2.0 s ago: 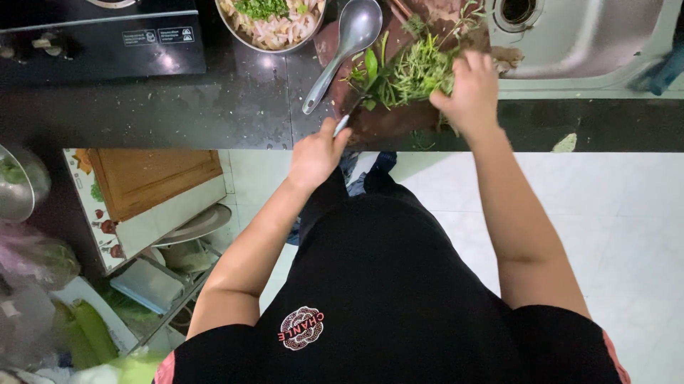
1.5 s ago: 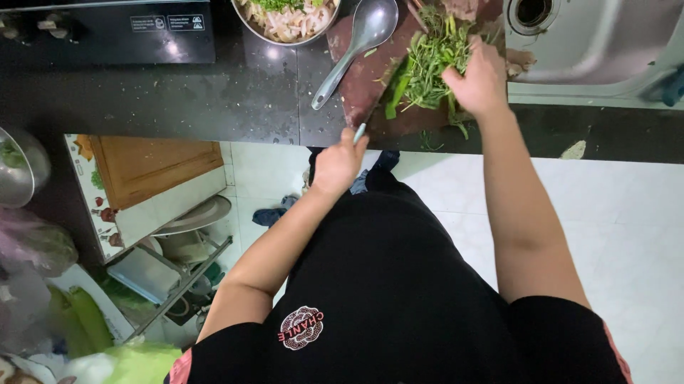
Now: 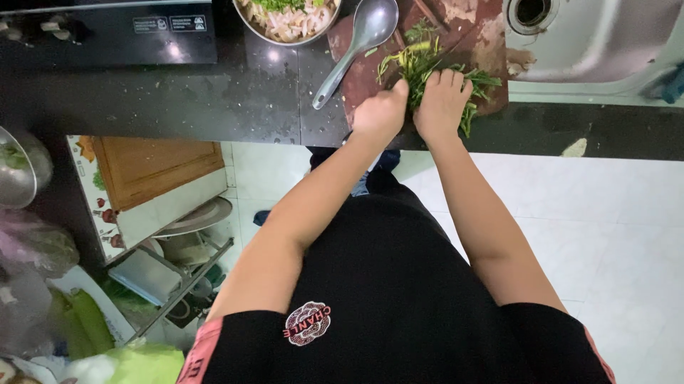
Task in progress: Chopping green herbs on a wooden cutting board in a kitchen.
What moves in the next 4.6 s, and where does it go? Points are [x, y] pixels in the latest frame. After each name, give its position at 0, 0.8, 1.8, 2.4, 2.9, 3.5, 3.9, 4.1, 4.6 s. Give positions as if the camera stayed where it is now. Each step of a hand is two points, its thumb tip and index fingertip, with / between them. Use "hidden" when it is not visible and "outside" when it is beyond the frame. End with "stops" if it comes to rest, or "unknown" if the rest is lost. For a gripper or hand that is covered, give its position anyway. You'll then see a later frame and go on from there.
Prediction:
kitchen knife with dark blade: [411, 79] [351, 75] [363, 85] [388, 97] [401, 70] [403, 84] [396, 73] [400, 95] [423, 72]
bunch of green herbs: [433, 75] [416, 70] [431, 77] [435, 80] [433, 74] [433, 73] [423, 71] [425, 72] [429, 67]
left hand: [393, 103]/[393, 95] [343, 101]/[332, 96] [361, 111]/[352, 103] [365, 121]/[365, 116] [382, 92]/[382, 83] [379, 113]/[382, 101] [375, 102]/[378, 85] [372, 124]/[375, 115] [398, 97]/[400, 91]
right hand: [424, 104]/[435, 78] [412, 89]/[408, 54] [393, 93]/[447, 47] [418, 90]/[440, 61] [417, 90]/[439, 61] [418, 90]/[444, 62] [419, 95]/[445, 63] [425, 91]/[442, 64] [432, 84]/[442, 67]

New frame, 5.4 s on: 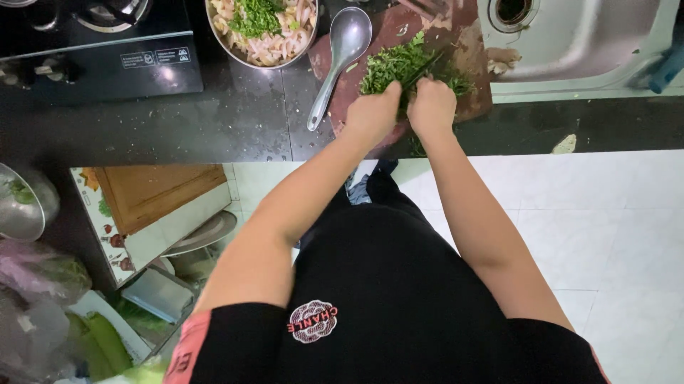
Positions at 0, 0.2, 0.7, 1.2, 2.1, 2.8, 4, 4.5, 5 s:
kitchen knife with dark blade: [409, 81] [407, 69] [392, 95] [407, 72] [400, 94] [391, 107] [405, 88] [404, 97] [398, 82]
left hand: [391, 106]/[390, 96] [388, 93]/[390, 81] [372, 120]/[371, 111] [398, 91]/[390, 83] [382, 119]/[383, 109] [369, 131]/[369, 122] [391, 117]/[386, 101] [388, 118]/[387, 109] [388, 103]/[379, 96]
right hand: [415, 96]/[419, 94] [413, 94]/[420, 86] [412, 97]/[422, 92] [388, 116]/[423, 83] [408, 109]/[414, 102] [415, 108]/[418, 105] [417, 104]/[421, 102] [417, 102]/[419, 101] [413, 115]/[412, 95]

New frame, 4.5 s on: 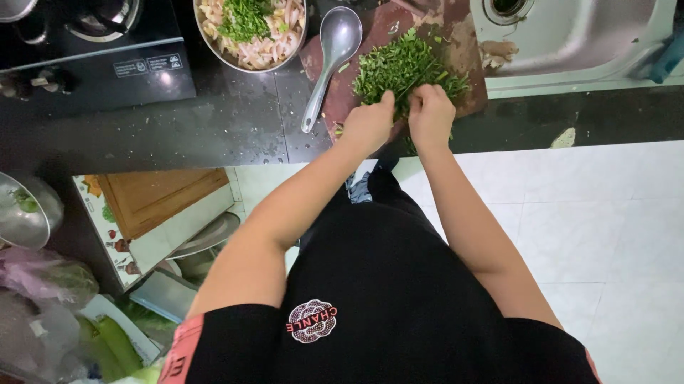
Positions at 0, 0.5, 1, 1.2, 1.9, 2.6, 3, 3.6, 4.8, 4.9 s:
kitchen knife with dark blade: [402, 92] [394, 77] [387, 107] [391, 110] [400, 107] [412, 95] [404, 106] [385, 102] [407, 100] [401, 96]
bunch of green herbs: [404, 73] [403, 71] [399, 76] [401, 77] [404, 79] [404, 78] [401, 79] [403, 86] stops
left hand: [386, 114]/[385, 105] [385, 99]/[376, 92] [377, 125]/[368, 120] [371, 133]/[371, 124] [380, 134]/[379, 123] [394, 115]/[394, 105] [384, 130]/[384, 121] [376, 123]/[366, 112] [398, 115]/[390, 109] [392, 116]/[382, 110]
right hand: [415, 97]/[417, 96] [412, 110]/[409, 90] [410, 107]/[416, 98] [411, 105]/[412, 103] [419, 111]/[420, 108] [419, 109]/[420, 108] [421, 107]/[422, 105] [445, 75]/[444, 58] [404, 137]/[419, 114] [403, 138]/[420, 113]

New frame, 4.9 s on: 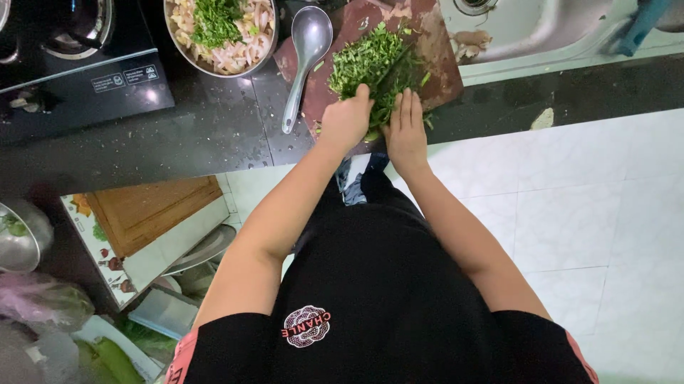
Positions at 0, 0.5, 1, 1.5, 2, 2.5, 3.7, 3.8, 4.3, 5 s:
kitchen knife with dark blade: [379, 83] [369, 102] [377, 90] [388, 96] [388, 97] [367, 85] [343, 94] [345, 92] [345, 93] [374, 98]
left hand: [373, 104]/[362, 99] [361, 120]/[351, 111] [369, 104]/[360, 100] [371, 114]/[370, 106] [370, 121]/[370, 110] [361, 107]/[349, 95] [341, 117]/[326, 111] [341, 118]/[326, 114] [341, 118]/[328, 112] [367, 121]/[355, 115]
right hand: [386, 125]/[399, 97] [393, 102]/[394, 95] [395, 102]/[394, 99] [401, 103]/[400, 100] [401, 99]/[404, 100] [421, 110]/[428, 95] [385, 98]/[387, 80] [413, 103]/[416, 92] [432, 110]/[437, 113] [394, 112]/[399, 88]

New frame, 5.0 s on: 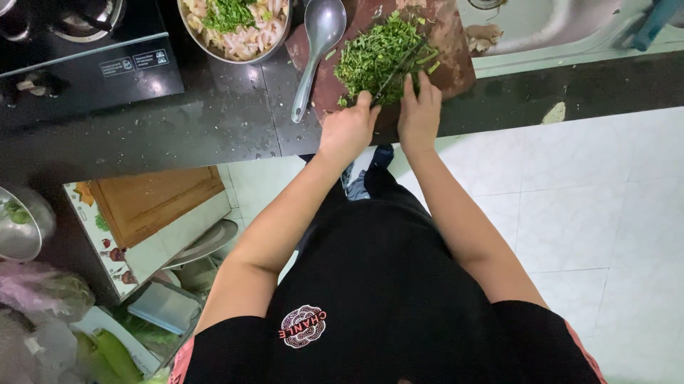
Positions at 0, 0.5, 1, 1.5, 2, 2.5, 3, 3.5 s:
kitchen knife with dark blade: [385, 85] [410, 92] [414, 75] [416, 66] [335, 60] [302, 67] [283, 73] [282, 66]
bunch of green herbs: [384, 59] [393, 51] [393, 51] [393, 51] [393, 51] [360, 44] [330, 55] [319, 56]
left hand: [377, 109]/[365, 103] [395, 111]/[389, 108] [404, 94]/[395, 90] [402, 88]/[398, 83] [330, 81]/[326, 60] [304, 77]/[305, 74] [274, 92]/[275, 91] [282, 99]/[278, 70]
right hand: [404, 101]/[410, 76] [425, 93]/[426, 91] [433, 90]/[434, 89] [430, 85]/[432, 75] [383, 78]/[367, 40] [342, 99]/[320, 70] [363, 23]/[322, 28] [332, 80]/[316, 36]

